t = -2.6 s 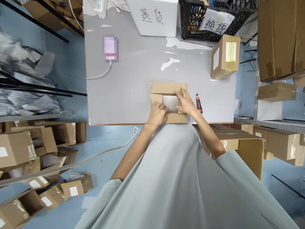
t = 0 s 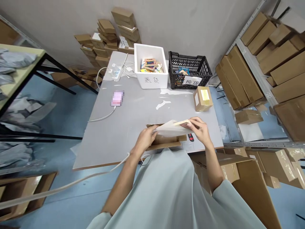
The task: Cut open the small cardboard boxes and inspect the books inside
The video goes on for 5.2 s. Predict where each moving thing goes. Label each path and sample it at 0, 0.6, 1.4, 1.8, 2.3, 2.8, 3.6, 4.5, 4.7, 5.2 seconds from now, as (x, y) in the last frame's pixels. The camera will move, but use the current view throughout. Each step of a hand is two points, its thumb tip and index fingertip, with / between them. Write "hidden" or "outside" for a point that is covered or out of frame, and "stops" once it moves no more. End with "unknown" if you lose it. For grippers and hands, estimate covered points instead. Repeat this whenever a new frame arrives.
small cardboard box with open flaps: (166, 137) (166, 136) (161, 137) (155, 141) stops
cream paperback book with red and blue cover: (180, 123) (204, 120) (194, 125) (181, 120) (167, 105) (173, 103) (163, 98) (151, 106) (163, 106) (178, 113)
white foam wrapping sheet: (169, 128) (169, 135) (165, 138) stops
left hand: (157, 132)/(161, 129) (152, 136)/(158, 133) (153, 138)/(153, 134) (169, 122)/(174, 123) (161, 111)/(153, 102) (174, 120)/(173, 105) (153, 97)/(153, 96) (145, 106)/(139, 101) (153, 113)/(150, 104) (186, 126)/(191, 120)
right hand: (188, 123)/(184, 123) (226, 123)/(221, 122) (217, 125)/(211, 124) (209, 112)/(204, 110) (185, 98)/(178, 88) (172, 101)/(160, 104) (168, 96)/(165, 91) (157, 108)/(157, 102) (169, 104)/(167, 104) (175, 120)/(173, 117)

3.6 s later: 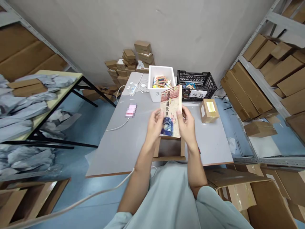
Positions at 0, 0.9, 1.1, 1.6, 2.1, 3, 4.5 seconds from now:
cream paperback book with red and blue cover: (171, 111) (161, 119) (171, 118) (185, 125) (173, 124) (169, 126) (178, 99)
left hand: (163, 111)/(163, 109) (155, 118)/(151, 114) (162, 125)/(160, 116) (192, 138)/(197, 132) (171, 126)/(170, 123) (156, 125)/(155, 128) (173, 104)/(174, 103)
right hand: (176, 110)/(174, 106) (166, 120)/(166, 115) (176, 116)/(174, 116) (181, 131)/(180, 128) unknown

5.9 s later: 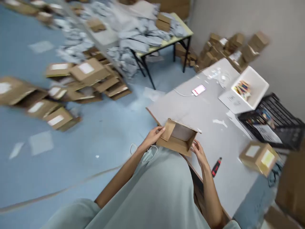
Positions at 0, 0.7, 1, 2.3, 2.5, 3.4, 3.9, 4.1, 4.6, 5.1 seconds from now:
small cardboard box with open flaps: (177, 137) (78, 105) (29, 88) outside outside hidden hidden hidden hidden hidden
white foam wrapping sheet: (182, 132) (95, 102) (51, 88) hidden hidden hidden hidden hidden hidden hidden
left hand: (166, 128)/(165, 129) (34, 103)/(58, 108) outside outside outside outside/(18, 116) (86, 176)/(101, 166) (106, 207)/(117, 195) outside outside
right hand: (193, 144)/(192, 139) (91, 99)/(105, 103) (34, 74)/(56, 83) outside outside outside/(35, 130) (53, 215)/(81, 203) outside outside outside

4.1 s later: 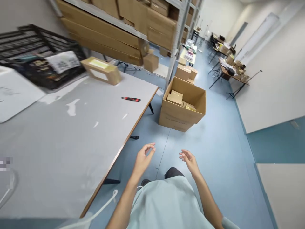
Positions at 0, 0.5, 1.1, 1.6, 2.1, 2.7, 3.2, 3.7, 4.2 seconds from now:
small sealed cardboard box with clear tape: (175, 99) (175, 99) (175, 99) (175, 99) (171, 101) (172, 83) (173, 91) (161, 75) (129, 84)
left hand: (156, 148)/(153, 149) (177, 112)/(173, 115) (179, 99)/(177, 101) (170, 100)/(167, 99) (167, 104)/(162, 102) (167, 79)/(163, 78) (167, 90)/(164, 89) (146, 73)/(143, 71) (125, 78)/(121, 76)
right hand: (181, 152)/(180, 151) (188, 114)/(186, 116) (184, 105)/(183, 105) (178, 102)/(178, 104) (176, 104)/(178, 107) (180, 87)/(183, 86) (181, 84)/(184, 87) (172, 72)/(176, 72) unknown

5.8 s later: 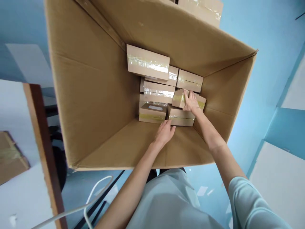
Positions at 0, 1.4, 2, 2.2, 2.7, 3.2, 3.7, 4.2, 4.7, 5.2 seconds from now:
small sealed cardboard box with yellow tape: (189, 101) outside outside stops
small sealed cardboard box with yellow tape and white label: (148, 63) (148, 63) (148, 63) (148, 63) (148, 63) (155, 85) hidden hidden outside outside
left hand: (173, 126)/(173, 120) outside (77, 193)/(86, 177) (140, 134)/(139, 127) unknown

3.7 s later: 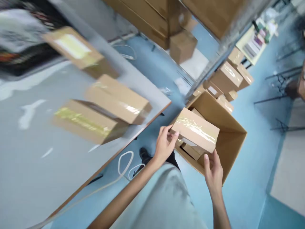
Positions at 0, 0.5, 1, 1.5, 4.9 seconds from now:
small sealed cardboard box with yellow tape and white label: (195, 130) (28, 191) (54, 160) (72, 154) (72, 154)
small sealed cardboard box with clear tape: (190, 126) (190, 126) (190, 126) (190, 126) (206, 145)
left hand: (177, 132)/(175, 125) outside (35, 168)/(30, 159) (167, 155)/(170, 150) (191, 141)/(191, 139)
right hand: (205, 154)/(211, 145) (57, 213)/(86, 191) (54, 219)/(66, 203) (195, 165)/(194, 161) (219, 157)/(216, 155)

